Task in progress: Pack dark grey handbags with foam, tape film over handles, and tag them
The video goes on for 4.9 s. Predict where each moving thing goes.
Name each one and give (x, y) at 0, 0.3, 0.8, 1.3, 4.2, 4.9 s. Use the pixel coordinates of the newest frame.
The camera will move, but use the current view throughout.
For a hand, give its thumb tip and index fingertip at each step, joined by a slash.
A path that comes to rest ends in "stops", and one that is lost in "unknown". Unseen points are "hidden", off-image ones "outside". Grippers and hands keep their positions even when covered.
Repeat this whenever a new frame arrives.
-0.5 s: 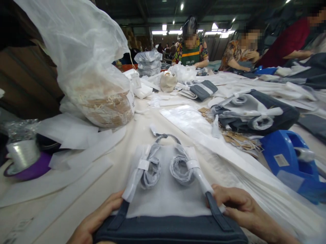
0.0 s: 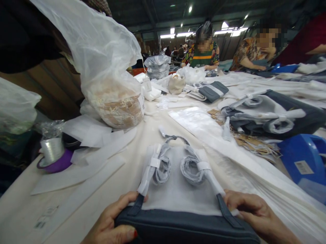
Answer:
dark grey handbag with foam-wrapped straps: (181, 210) (181, 211) (180, 207) (178, 203) (182, 176) (175, 169)
left hand: (132, 228)/(141, 199) (140, 214)/(144, 211) (148, 200)/(147, 198) (150, 190)/(147, 189) (182, 146)/(183, 152) (179, 139)/(179, 147)
right hand: (235, 212)/(233, 219) (257, 239)/(230, 209) (214, 206)/(209, 206) (209, 196)/(209, 197) (238, 170)/(233, 159) unknown

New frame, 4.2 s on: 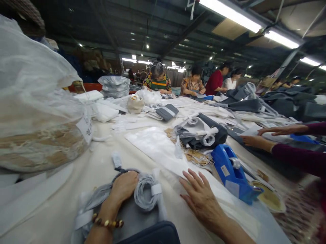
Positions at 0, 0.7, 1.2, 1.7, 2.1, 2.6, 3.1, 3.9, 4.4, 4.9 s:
dark grey handbag with foam-wrapped straps: (133, 222) (121, 218) (136, 221) (135, 211) (147, 190) (143, 191) (136, 201) (117, 229) stops
long translucent white wrapping strip: (186, 182) hidden hidden hidden hidden (136, 161) (133, 165) (124, 172) (121, 177) (111, 177)
left hand: (136, 177)/(138, 184) (130, 172)/(131, 182) (142, 180)/(138, 179) (135, 177)/(139, 179) (144, 177)/(143, 175) (133, 176)/(138, 164) unknown

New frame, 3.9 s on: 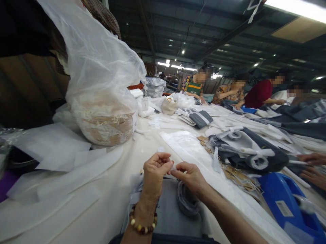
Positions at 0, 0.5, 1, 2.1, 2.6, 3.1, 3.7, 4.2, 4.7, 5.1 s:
long translucent white wrapping strip: (172, 169) (171, 173) (168, 170) (175, 205) (186, 173) (178, 201) (168, 238) (172, 236) (168, 241) outside
left hand: (170, 161)/(167, 157) (170, 156)/(171, 166) (167, 159)/(164, 150) (156, 149)/(161, 152) (155, 149)/(161, 153) (159, 151)/(162, 154) outside/(177, 238) outside outside outside
right hand: (171, 171)/(174, 176) (182, 179)/(174, 181) (176, 181)/(171, 171) (189, 213)/(172, 209) (180, 171)/(172, 171) unknown

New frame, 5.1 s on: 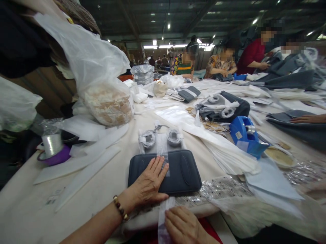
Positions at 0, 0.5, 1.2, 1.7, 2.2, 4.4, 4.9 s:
piece of clear tape: hidden hidden hidden hidden hidden (263, 133) (270, 153)
left hand: (165, 196)/(167, 166) (168, 193)/(168, 163) (169, 195)/(168, 163) (168, 194)/(167, 163) (162, 183)/(167, 168) unknown
right hand: (175, 225)/(166, 224) (162, 230)/(161, 237) (152, 228)/(158, 235) (158, 223)/(155, 230) (161, 171)/(161, 178) (266, 131)/(263, 133) (269, 155)/(270, 163)

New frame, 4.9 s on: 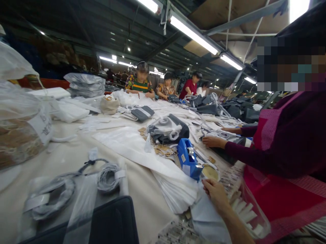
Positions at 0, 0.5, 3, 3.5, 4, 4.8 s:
long translucent white wrapping strip: hidden outside hidden hidden outside (73, 242)
piece of clear tape: hidden hidden (201, 164) (205, 183) (169, 201) outside
right hand: (201, 181)/(203, 188) outside (200, 163)/(199, 165) (203, 183)/(206, 190) outside (79, 237)/(83, 227)

